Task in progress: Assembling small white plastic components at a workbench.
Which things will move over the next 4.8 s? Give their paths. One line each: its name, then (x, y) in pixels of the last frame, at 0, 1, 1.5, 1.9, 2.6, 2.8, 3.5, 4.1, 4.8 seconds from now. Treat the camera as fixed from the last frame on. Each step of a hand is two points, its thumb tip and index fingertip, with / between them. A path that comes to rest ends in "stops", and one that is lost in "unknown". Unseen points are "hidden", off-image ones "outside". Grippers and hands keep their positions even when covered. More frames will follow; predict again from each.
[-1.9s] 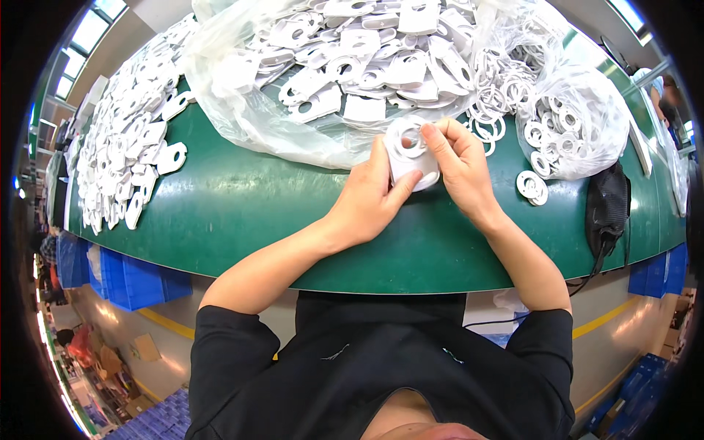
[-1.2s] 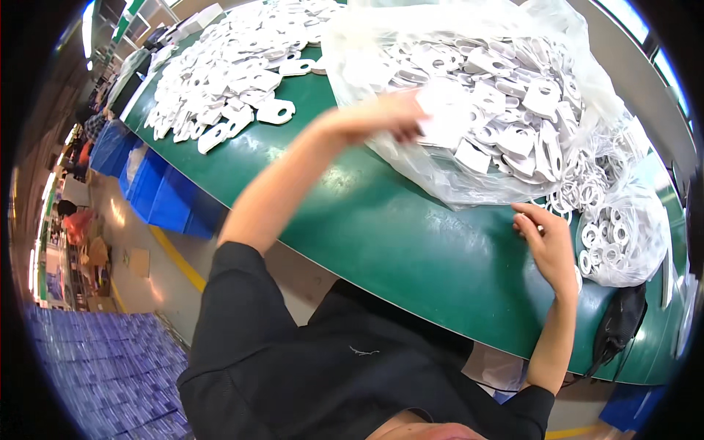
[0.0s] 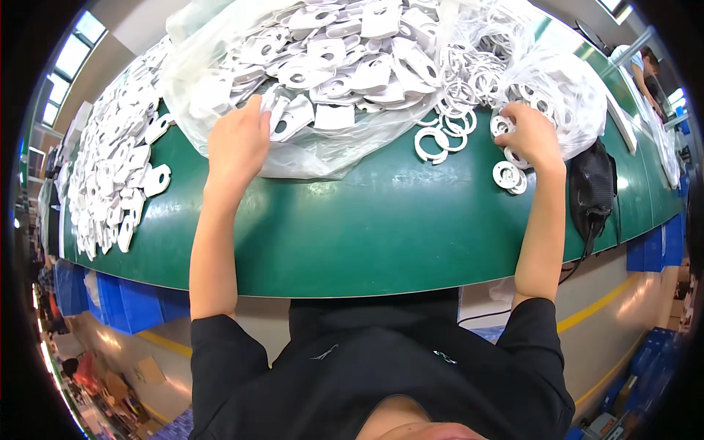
white plastic plate with hole: (271, 107) (376, 172) (371, 163) (383, 167) (388, 174) (393, 181) (393, 191) (388, 185) (393, 159)
wide white plastic washer: (503, 126) (375, 153) (370, 147) (382, 150) (391, 155) (396, 160) (398, 170) (393, 169) (375, 147)
thin white plastic ring: hidden hidden (462, 107) (463, 82) (399, 154) (402, 161) (401, 174) (397, 172) (382, 148)
left hand: (262, 119)/(259, 106) (369, 147)/(385, 148) (371, 156)/(376, 142) (389, 176)/(388, 143) (392, 187)/(393, 147) (392, 188)/(399, 150) (396, 182)/(403, 160) (392, 182)/(399, 164) (368, 151)/(379, 141)
right hand: (506, 138)/(511, 118) (432, 121)/(432, 112) (469, 113)/(470, 111) (482, 80)/(477, 76) (408, 131)/(403, 125) (404, 148)/(396, 139) (398, 162)/(387, 154) (398, 149)/(393, 152) (398, 128)/(388, 135)

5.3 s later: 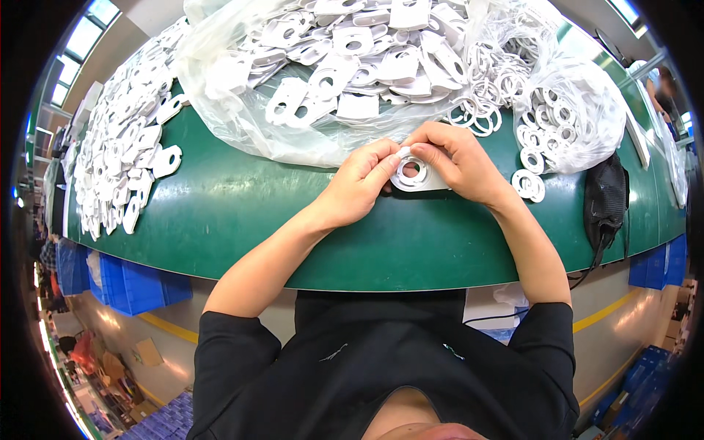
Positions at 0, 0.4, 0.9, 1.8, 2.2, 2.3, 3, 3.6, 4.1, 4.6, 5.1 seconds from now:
white plastic plate with hole: (420, 175) (415, 183) (412, 161) hidden hidden hidden hidden hidden hidden hidden hidden
white plastic plate with hole: (331, 77) (331, 77) (331, 77) (331, 77) (331, 77) (330, 77) (420, 168) (398, 153) (401, 151) (405, 150) (407, 151)
wide white plastic washer: (410, 170) (401, 175) (412, 147) hidden hidden hidden hidden hidden hidden hidden hidden
wide white plastic washer: (525, 183) (525, 183) (525, 183) (525, 183) (525, 176) (523, 163) (414, 150) (397, 135) (400, 135) (405, 136) (409, 136)
thin white plastic ring: (410, 173) (401, 176) (412, 148) hidden hidden hidden hidden hidden hidden hidden hidden
white plastic split ring: (456, 161) (456, 161) (456, 161) (456, 161) (456, 161) (456, 161) (456, 161) (456, 161) (456, 161) (462, 101) (409, 134)
left hand: (398, 155)/(409, 164) (391, 150)/(385, 165) (416, 175)/(401, 143) (160, 54)/(178, 46) (316, 70)/(306, 65) (332, 84)/(310, 76) (390, 125)/(421, 138) (395, 131)/(404, 132) (402, 147)/(404, 132) (397, 163)/(407, 132) (400, 157)/(407, 130)
right hand: (416, 148)/(411, 148) (408, 154)/(411, 156) (413, 131)/(421, 139) (513, 129)/(508, 106) (524, 192)/(518, 164) (524, 172)/(518, 154) (423, 138)/(412, 122) (457, 149)/(460, 141) (460, 126)/(464, 119) (462, 115)/(463, 107) (440, 159)/(425, 149)

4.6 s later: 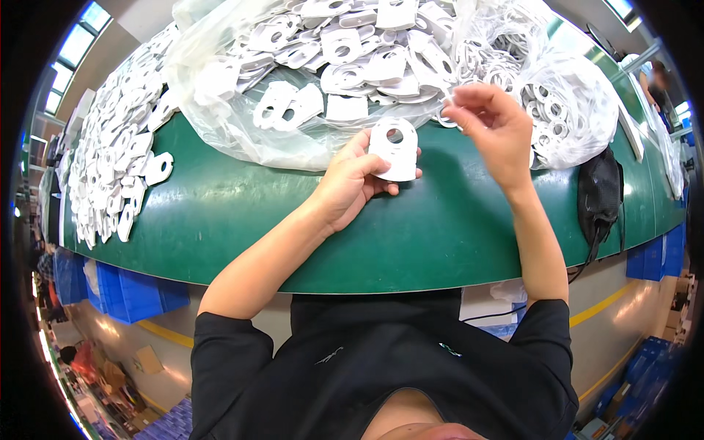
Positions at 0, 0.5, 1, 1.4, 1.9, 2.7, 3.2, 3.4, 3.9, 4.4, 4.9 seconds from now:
white plastic plate with hole: (393, 151) (395, 152) (393, 156) (392, 156) (405, 183) (416, 165) (408, 154) (412, 160) (391, 170) hidden hidden
wide white plastic washer: (394, 136) (398, 137) (397, 140) (398, 138) (411, 170) (406, 163) (399, 141) (409, 147) hidden hidden hidden
white plastic split ring: (450, 100) (398, 135) (398, 142) (398, 140) (412, 172) (406, 165) (399, 142) (409, 148) hidden hidden hidden
left hand: (386, 164)/(396, 133) (390, 158)/(396, 130) (392, 150)/(397, 135) (400, 152)/(399, 134) (404, 158)/(398, 162) (394, 145)/(396, 161) (400, 146)/(393, 134) (415, 173)/(399, 141) (391, 168)/(392, 162) (116, 64)/(118, 71) (292, 112)/(273, 91)
right hand: (451, 114)/(452, 105) (429, 159)/(414, 150) (428, 166)/(411, 155) (419, 165)/(406, 154) (416, 151)/(414, 149) (414, 139)/(414, 139) (413, 130)/(416, 141) (414, 132)/(425, 139) (423, 145)/(428, 154) (524, 154)/(524, 123) (498, 101)/(506, 81)

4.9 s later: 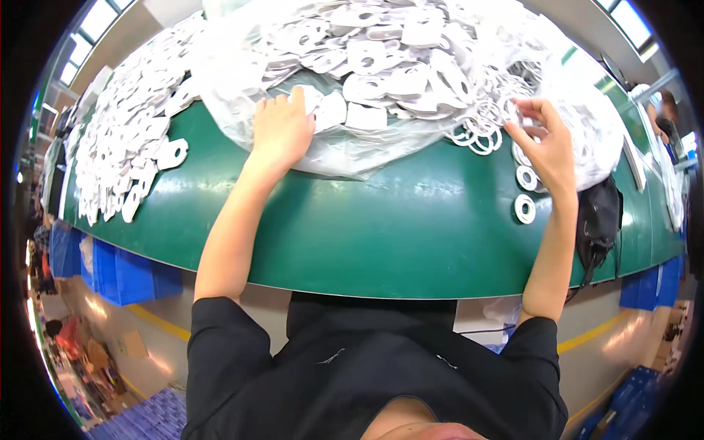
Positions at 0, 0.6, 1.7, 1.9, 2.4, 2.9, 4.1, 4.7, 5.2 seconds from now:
white plastic plate with hole: (305, 100) (418, 174) (408, 173) (408, 170) (418, 183) (419, 187) (415, 200) (423, 178) (422, 184)
wide white plastic washer: (513, 113) (416, 174) (406, 157) (409, 155) (426, 168) (427, 172) (421, 187) (410, 176) (409, 182)
thin white plastic ring: hidden hidden (475, 123) (448, 128) (430, 171) (429, 176) (421, 189) (410, 178) (409, 184)
left hand: (313, 117)/(297, 94) (390, 137)/(427, 169) (401, 158)/(411, 160) (408, 174)/(416, 155) (422, 196)/(426, 155) (420, 183)/(430, 161) (411, 169)/(404, 179) (404, 154)/(410, 169) (402, 161)/(396, 176)
right hand: (510, 127)/(519, 109) (418, 190)/(418, 152) (484, 122)/(483, 114) (473, 126)/(468, 116) (436, 156)/(431, 144) (430, 158)/(427, 148) (423, 165)/(423, 167) (429, 155)/(421, 154) (422, 166)/(419, 163)

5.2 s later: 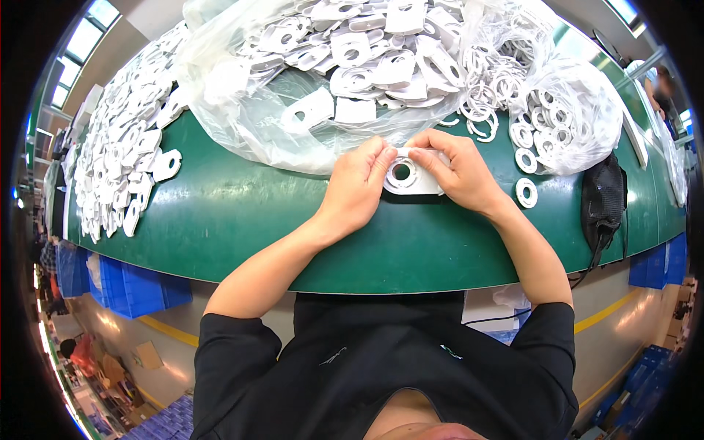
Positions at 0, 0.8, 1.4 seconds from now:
white plastic plate with hole: (415, 173) (409, 154) (380, 143)
wide white plastic washer: (401, 172) (400, 140) (381, 128)
thin white plastic ring: (401, 174) (400, 142) hidden
left hand: (393, 151)/(388, 167) (412, 163)/(401, 144) (367, 143)/(360, 121)
right hand: (414, 154)/(411, 151) (420, 133)/(422, 143) (434, 135)/(432, 136)

